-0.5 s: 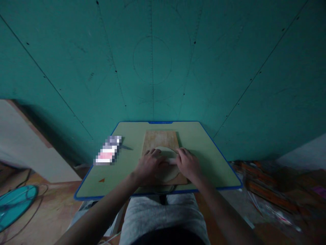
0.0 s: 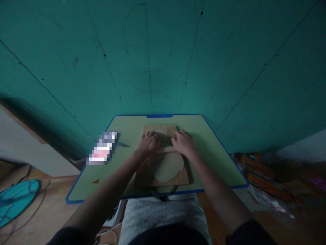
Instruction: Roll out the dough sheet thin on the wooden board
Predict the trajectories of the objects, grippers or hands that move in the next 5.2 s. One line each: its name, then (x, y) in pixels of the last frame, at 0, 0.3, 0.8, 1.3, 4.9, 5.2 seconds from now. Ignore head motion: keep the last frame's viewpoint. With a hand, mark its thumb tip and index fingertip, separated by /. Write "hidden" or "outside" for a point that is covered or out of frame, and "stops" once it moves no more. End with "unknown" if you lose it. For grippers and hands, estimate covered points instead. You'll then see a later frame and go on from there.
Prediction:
wooden rolling pin: (165, 149) (164, 146) (163, 160) (162, 149) (162, 155) (162, 161)
left hand: (160, 140)/(158, 140) (157, 132)/(155, 133) (163, 160)/(160, 152) (159, 143)/(155, 145) (159, 155)/(156, 144) (160, 163)/(156, 152)
right hand: (174, 138)/(174, 137) (175, 131)/(174, 132) (175, 157)/(175, 148) (173, 141)/(172, 142) (168, 149)/(169, 141) (168, 161)/(170, 148)

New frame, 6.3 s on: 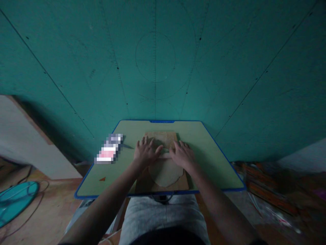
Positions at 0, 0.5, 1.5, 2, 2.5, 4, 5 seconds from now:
wooden rolling pin: (163, 156) (163, 163) (163, 155) (163, 159) (164, 152) (163, 176) (163, 170)
left hand: (160, 149)/(158, 142) (162, 162)/(156, 149) (159, 147)/(155, 145) (153, 150)/(152, 153) (156, 142)/(152, 142) (147, 167)/(147, 164) (156, 156)/(154, 147)
right hand: (171, 148)/(173, 142) (172, 163)/(173, 153) (171, 149)/(172, 147) (175, 154)/(175, 158) (174, 145)/(175, 143) (178, 181)/(170, 177) (177, 159)/(176, 148)

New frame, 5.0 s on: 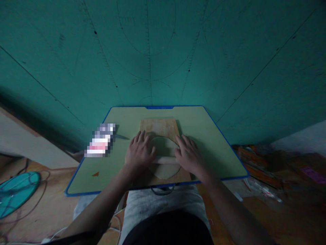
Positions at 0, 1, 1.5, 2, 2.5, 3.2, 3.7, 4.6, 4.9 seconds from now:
wooden rolling pin: (162, 160) (161, 158) (161, 172) (160, 174) (161, 156) (163, 167) (164, 151) (167, 165) (168, 160)
left hand: (154, 146)/(151, 137) (156, 144)/(155, 134) (152, 168)/(150, 150) (154, 174)/(150, 155) (156, 143)/(155, 134) (155, 162)/(153, 151) (157, 136)/(153, 135) (165, 172)/(161, 157) (163, 156)/(160, 146)
right hand: (177, 148)/(176, 136) (173, 147)/(171, 138) (173, 170)/(169, 154) (172, 177)/(169, 159) (167, 146)/(170, 134) (174, 164)/(170, 150) (176, 134)/(173, 127) (182, 164)/(178, 154) (179, 155)/(178, 147)

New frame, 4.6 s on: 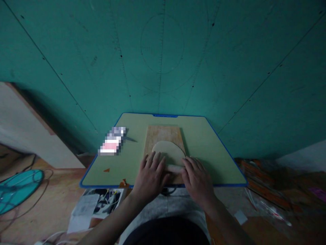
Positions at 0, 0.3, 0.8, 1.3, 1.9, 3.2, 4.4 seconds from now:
wooden rolling pin: (171, 168) (171, 163) (171, 152) (169, 166) (170, 165) (185, 139) (186, 140)
left hand: (169, 174)/(166, 160) (167, 159)/(165, 150) (165, 140)/(161, 136) (163, 170)/(162, 158) (163, 169)/(162, 159) (169, 175)/(173, 173) (176, 174)/(176, 155)
right hand: (184, 168)/(181, 159) (182, 159)/(181, 152) (181, 139)/(180, 137) (180, 162)/(179, 155) (177, 168)/(178, 159) (191, 148)/(189, 148) (192, 147)/(190, 149)

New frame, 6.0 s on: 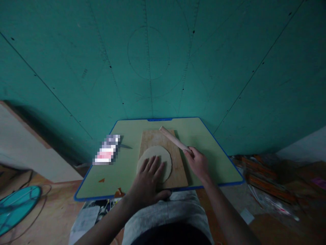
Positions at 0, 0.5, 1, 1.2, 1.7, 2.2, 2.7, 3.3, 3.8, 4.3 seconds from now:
round dough sheet: (154, 165) (156, 168) (156, 162) (163, 160) (161, 169) (161, 170) (157, 169) (157, 171) (160, 172) (161, 172)
left hand: (169, 192)/(166, 163) (163, 185)/(167, 174) (157, 169)/(159, 170) (148, 145)/(148, 147) (166, 179)/(169, 162) (169, 178)/(169, 160) (164, 175)/(161, 159) (148, 176)/(145, 158) (151, 180)/(148, 163) (155, 193)/(154, 173)

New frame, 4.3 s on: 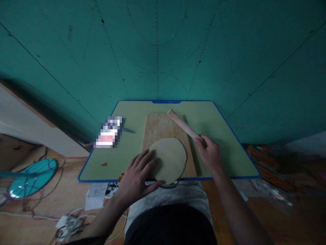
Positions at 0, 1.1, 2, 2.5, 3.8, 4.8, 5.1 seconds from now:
left hand: (159, 180)/(159, 160) (164, 180)/(174, 167) (173, 175)/(174, 174) (172, 171)/(172, 174) (168, 171)/(164, 174) (168, 173)/(165, 174) (163, 165)/(154, 168)

